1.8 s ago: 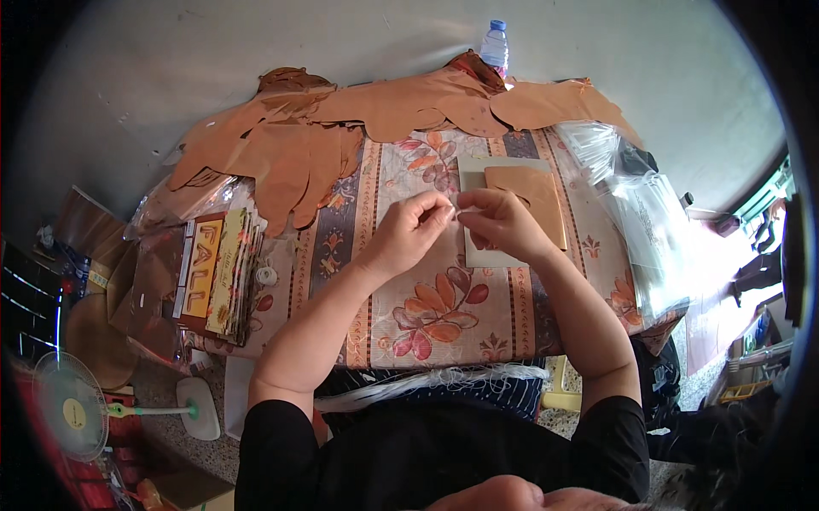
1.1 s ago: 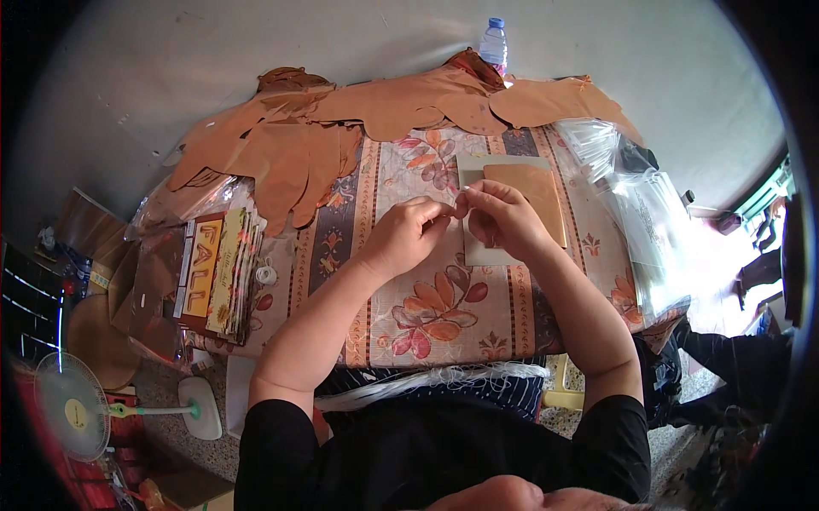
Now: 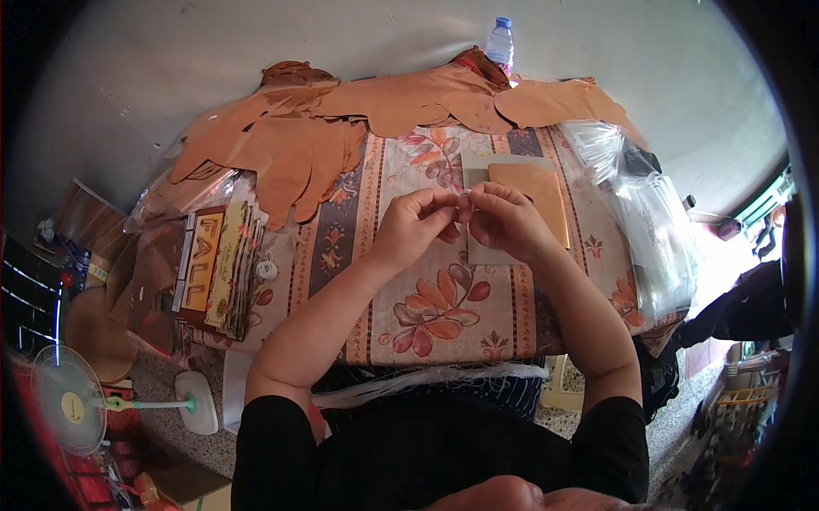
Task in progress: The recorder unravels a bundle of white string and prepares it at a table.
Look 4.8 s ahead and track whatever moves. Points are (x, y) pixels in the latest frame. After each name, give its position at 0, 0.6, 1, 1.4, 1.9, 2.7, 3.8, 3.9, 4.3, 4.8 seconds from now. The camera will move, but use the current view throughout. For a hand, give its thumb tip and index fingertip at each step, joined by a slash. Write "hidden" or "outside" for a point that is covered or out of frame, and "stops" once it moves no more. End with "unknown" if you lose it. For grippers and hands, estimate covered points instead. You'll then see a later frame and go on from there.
white string piece: (463, 204) (461, 212) (425, 245) (269, 291) stops
left hand: (455, 208)/(463, 206) (457, 216)/(457, 213) (411, 251)/(408, 243) (252, 302)/(254, 290) outside outside unknown
right hand: (478, 190)/(471, 204) (472, 204)/(467, 218) (489, 184)/(465, 178) (468, 203)/(449, 203) (460, 210)/(446, 214) (455, 217)/(441, 219) (460, 214)/(446, 216) (461, 218)/(448, 220) (467, 209)/(450, 213) unknown

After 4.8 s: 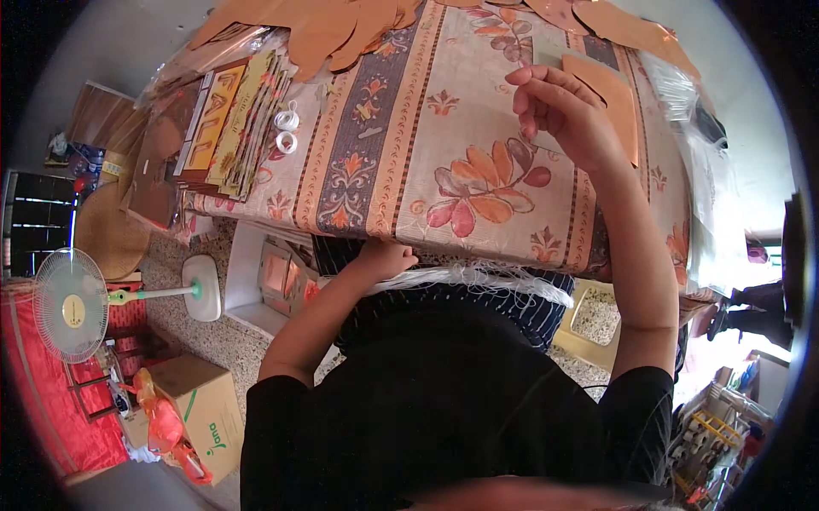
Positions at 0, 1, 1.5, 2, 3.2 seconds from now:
white string piece: hidden hidden (391, 182) outside (172, 57)
left hand: (411, 257)/(403, 254) (402, 260)/(398, 258) (349, 157)/(350, 156) outside/(570, 15) outside

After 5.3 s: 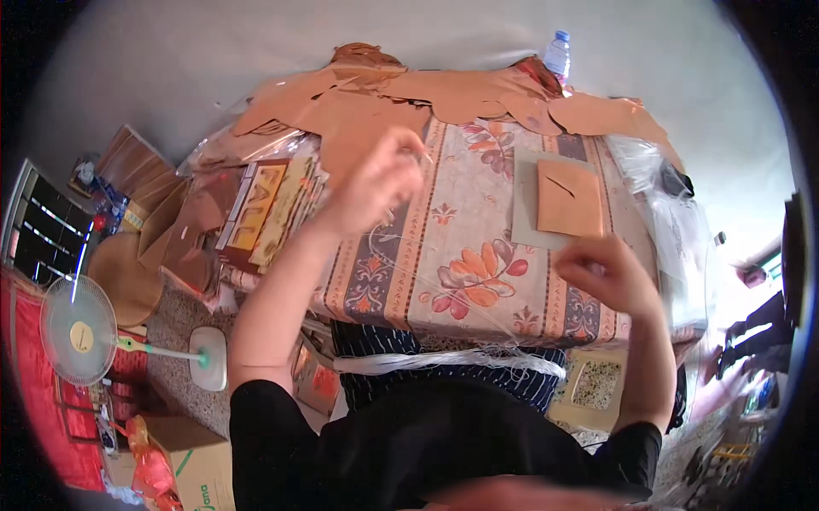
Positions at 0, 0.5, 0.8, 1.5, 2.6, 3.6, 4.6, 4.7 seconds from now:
white string piece: (399, 238) (495, 179) (516, 166) (504, 188) (508, 181) (504, 189) (502, 199) (497, 192)
left hand: (404, 154)/(411, 147) (487, 187)/(490, 184) (512, 174)/(507, 186) (503, 187)/(500, 203) (497, 192)/(497, 203) (493, 191)/(497, 190) (488, 201)/(490, 198) (484, 193)/(484, 189)
right hand: (565, 272)/(566, 271) (513, 179)/(502, 192) (518, 170)/(506, 180) (522, 184)/(512, 193) (517, 180)/(503, 192) (507, 194)/(502, 203) (522, 176)/(508, 182) (529, 171)/(513, 173)

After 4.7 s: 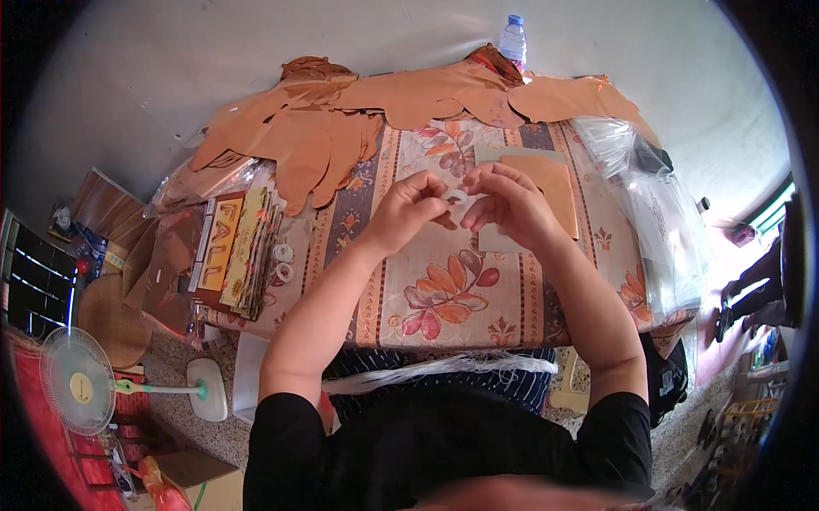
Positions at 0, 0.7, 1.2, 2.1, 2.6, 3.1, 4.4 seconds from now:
white string piece: (456, 201) (292, 240) stops
white string piece: hidden hidden hidden hidden (295, 224) (404, 217) (281, 174)
left hand: (442, 203)/(442, 199) (283, 235)/(281, 230) (383, 375)/(385, 370) (400, 367)/(396, 364) (298, 190)/(309, 181) (358, 167)/(375, 211) (137, 195)/(148, 210)
right hand: (487, 173)/(471, 178) (471, 191)/(464, 201) (464, 195)/(457, 206) (453, 224)/(448, 228) (338, 222)/(336, 232) (678, 50)/(670, 11) (724, 258)/(720, 249)

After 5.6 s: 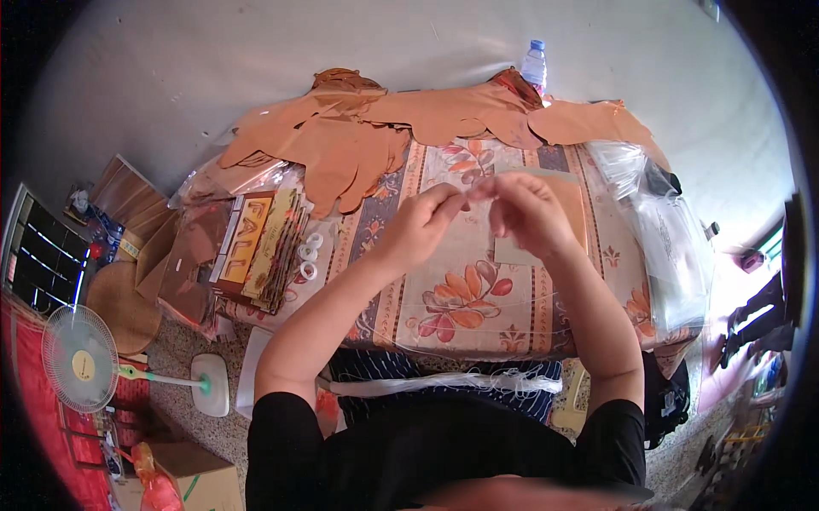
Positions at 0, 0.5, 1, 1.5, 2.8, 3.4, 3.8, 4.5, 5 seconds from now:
white string piece: (466, 202) (496, 203) (483, 222) (487, 205) (475, 222) (476, 220) (380, 237) (325, 250) (325, 250)
left hand: (458, 206)/(459, 209) (492, 217)/(493, 228) (474, 208)/(477, 221) (481, 218)/(481, 236) (468, 216)/(465, 216) (473, 219)/(475, 218) (371, 232)/(367, 232) (406, 379)/(404, 377) (413, 381)/(408, 379)
right hand: (502, 177)/(487, 191) (504, 198)/(493, 207) (489, 229)/(482, 242) (496, 202)/(486, 207) (480, 229)/(479, 233) (485, 220)/(481, 226) (495, 202)/(480, 203) (474, 223)/(462, 229) (474, 227)/(462, 232)

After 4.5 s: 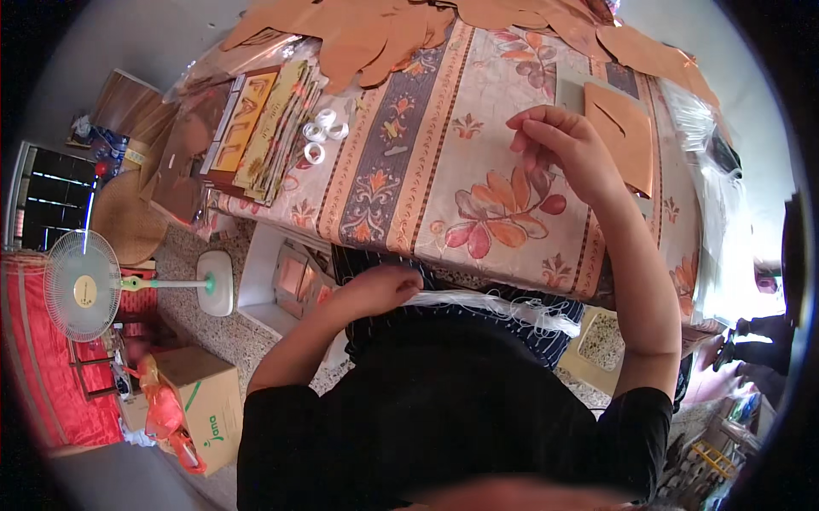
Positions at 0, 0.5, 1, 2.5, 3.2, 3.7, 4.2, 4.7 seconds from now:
white string piece: hidden hidden (436, 287) (347, 43) (498, 180) (572, 95) (547, 108) (564, 105)
left hand: (418, 293)/(416, 290) (425, 294)/(420, 292) (421, 288)/(416, 283) (194, 51)/(209, 60) (497, 112)/(499, 91) (564, 107)/(563, 120) (542, 99)/(545, 114) (543, 122)/(540, 133)
right hand: (531, 123)/(514, 127) (529, 128)/(513, 131) (526, 132)/(511, 133) (749, 285)/(747, 292) (541, 133)/(539, 142) (586, 81)/(563, 81) (559, 127)/(549, 135) (576, 103)/(559, 112)

